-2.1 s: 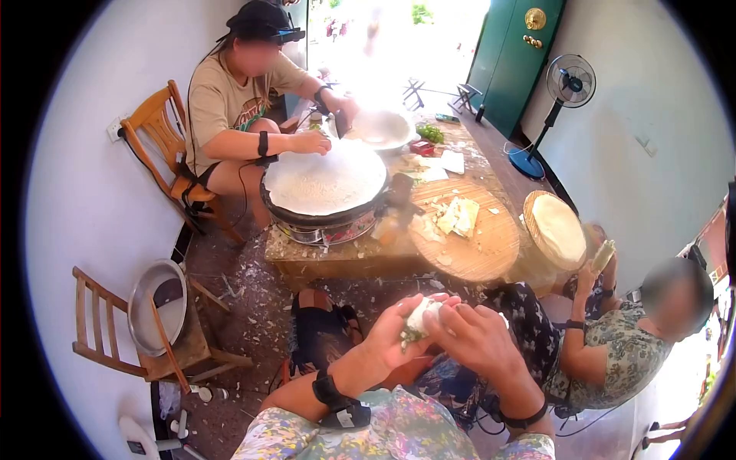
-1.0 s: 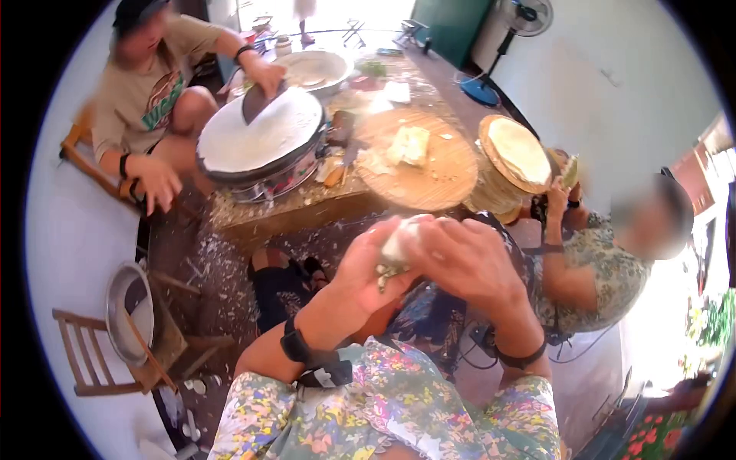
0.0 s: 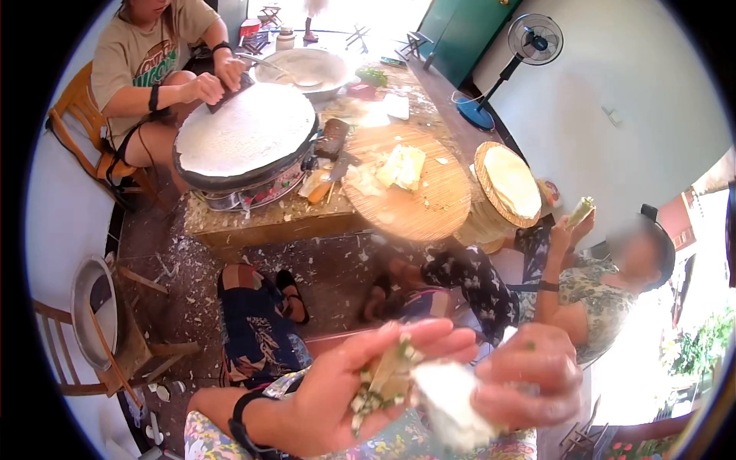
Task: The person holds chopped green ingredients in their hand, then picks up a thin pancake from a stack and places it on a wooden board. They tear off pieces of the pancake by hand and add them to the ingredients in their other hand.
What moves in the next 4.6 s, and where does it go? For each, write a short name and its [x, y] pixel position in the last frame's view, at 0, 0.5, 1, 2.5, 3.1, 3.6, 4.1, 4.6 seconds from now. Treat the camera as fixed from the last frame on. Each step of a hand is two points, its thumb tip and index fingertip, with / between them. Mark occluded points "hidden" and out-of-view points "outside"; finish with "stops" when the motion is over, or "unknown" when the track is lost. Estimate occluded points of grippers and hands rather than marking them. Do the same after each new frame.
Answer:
pancake scrap with chopped green filling: [385, 379] [406, 382] [430, 385] [371, 381] [359, 383] [381, 397] [334, 339] [325, 346]
crumpled white tissue: [451, 402] [505, 354] [517, 360] hidden hidden hidden [540, 424] outside
right hand: [465, 400]/[469, 389] [506, 442]/[510, 435] [559, 440]/[583, 433] [495, 417]/[473, 399] outside unknown

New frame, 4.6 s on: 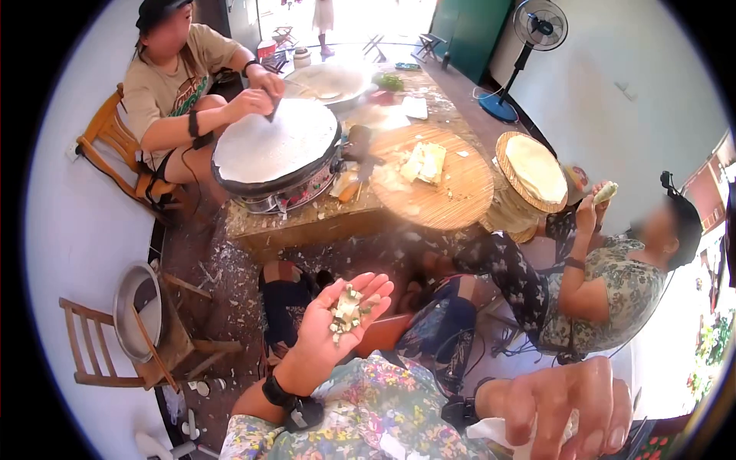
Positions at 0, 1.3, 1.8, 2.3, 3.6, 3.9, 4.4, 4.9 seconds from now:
pancake scrap with chopped green filling: [346, 310] [338, 350] [330, 358] [318, 342] hidden [321, 356] [296, 319] [319, 297]
crumpled white tissue: [497, 436] outside hidden outside hidden hidden [472, 277] [421, 276]
left hand: [341, 281]/[369, 276] [327, 319]/[359, 313] [317, 323]/[351, 317] [302, 312]/[332, 303] unknown

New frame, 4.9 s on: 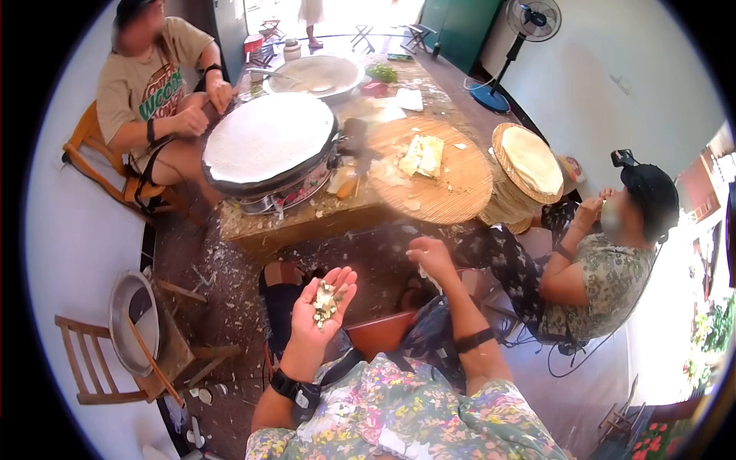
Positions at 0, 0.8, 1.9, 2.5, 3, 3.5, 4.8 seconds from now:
pancake scrap with chopped green filling: [325, 302] [372, 279] [418, 262] [414, 262] [407, 263] [400, 267] [340, 259]
crumpled white tissue: [425, 274] [525, 259] [549, 267] [544, 270] [540, 267] [543, 269] hidden
left hand: [315, 278]/[336, 269] [364, 256]/[384, 253] [409, 243]/[428, 242] [406, 243]/[425, 242] [399, 243]/[420, 240] [392, 245]/[412, 243] [334, 240]/[353, 235]
right hand: [413, 253]/[412, 246] [532, 235]/[540, 229] [562, 245]/[568, 245] [557, 248]/[563, 248] [552, 244]/[558, 243] [556, 245]/[560, 241] [380, 181]/[380, 176]

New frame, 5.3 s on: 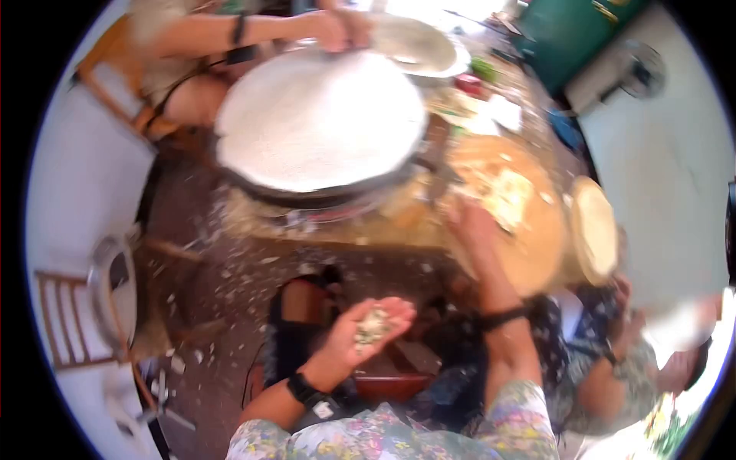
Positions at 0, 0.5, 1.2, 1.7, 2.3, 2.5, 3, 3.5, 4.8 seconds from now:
pancake scrap with chopped green filling: [370, 327] [358, 322] [356, 319] [365, 329] [371, 329] [372, 328] [373, 322] [371, 310] [365, 386]
crumpled white tissue: hidden hidden [437, 297] [470, 303] [511, 299] [521, 289] [535, 232] [516, 208] outside
round bamboo tray with pancake pieces: [506, 213] [506, 213] [506, 213] [503, 215] [530, 215] [540, 205] [543, 157] [527, 149] [547, 177]
left hand: [369, 299]/[395, 299] [356, 294]/[382, 293] [351, 292]/[377, 292] [361, 298]/[386, 298] [366, 302]/[393, 301] [368, 302]/[392, 300] [370, 294]/[393, 293] [364, 285]/[388, 285] [358, 358]/[390, 355]
right hand: [454, 210]/[462, 203] [404, 212]/[428, 193] [441, 254]/[435, 255] [498, 275]/[490, 281] [533, 274]/[529, 279] [544, 264]/[539, 269] [553, 205]/[550, 213] [533, 185]/[529, 192] outside/[527, 442]

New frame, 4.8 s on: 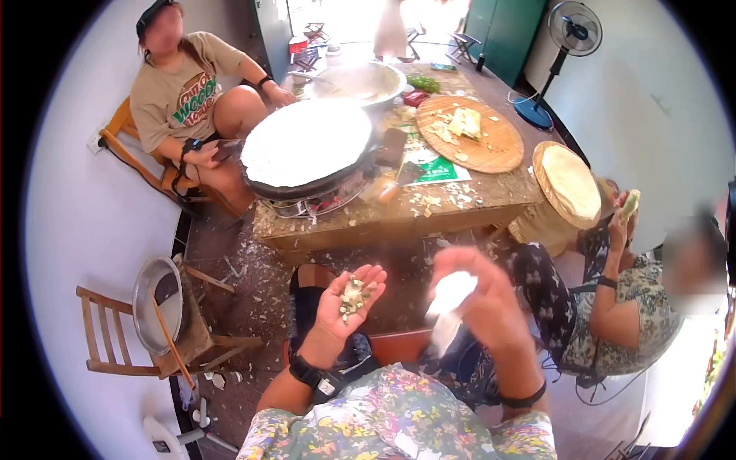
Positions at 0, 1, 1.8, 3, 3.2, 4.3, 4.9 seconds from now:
pancake scrap with chopped green filling: [353, 297] [362, 324] [351, 331] [317, 340] [301, 347] [295, 308] [303, 271]
crumpled white tissue: [450, 301] hidden outside outside outside [425, 237] [405, 194]
left hand: [345, 273]/[366, 267] [355, 298]/[380, 293] [341, 304]/[367, 298] [301, 317]/[326, 307] [282, 323]/[308, 311] [281, 286]/[300, 275] [292, 253]/[309, 244]

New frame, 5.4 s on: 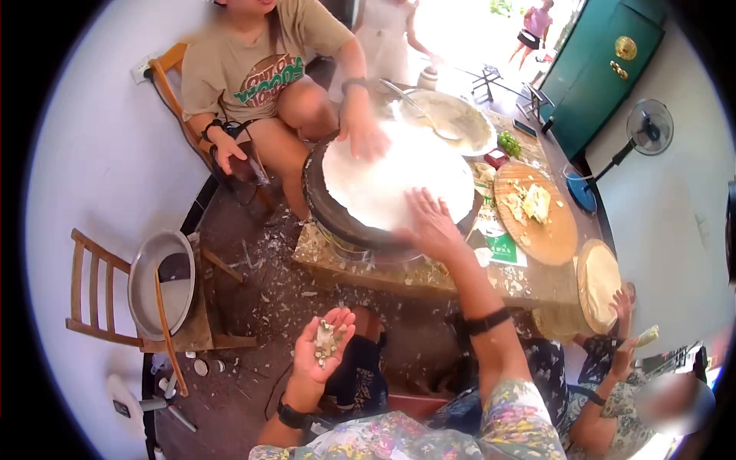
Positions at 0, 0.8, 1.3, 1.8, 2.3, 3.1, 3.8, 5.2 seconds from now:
pancake scrap with chopped green filling: [327, 340] [318, 347] [357, 322] [412, 318] [458, 311] [511, 357] [454, 397] [484, 396]
large thin pancake: [397, 176] [390, 161] [542, 164] [609, 275] [601, 285] [611, 304] stops
left hand: [313, 318]/[334, 311] [302, 322]/[323, 311] [352, 300]/[371, 290] unknown
right hand: [398, 236]/[412, 192] [445, 200]/[438, 198] [589, 202]/[581, 195] [614, 303]/[613, 301] [610, 324]/[608, 323] [570, 373]/[576, 358] [517, 405]/[514, 394] [524, 406]/[517, 398]

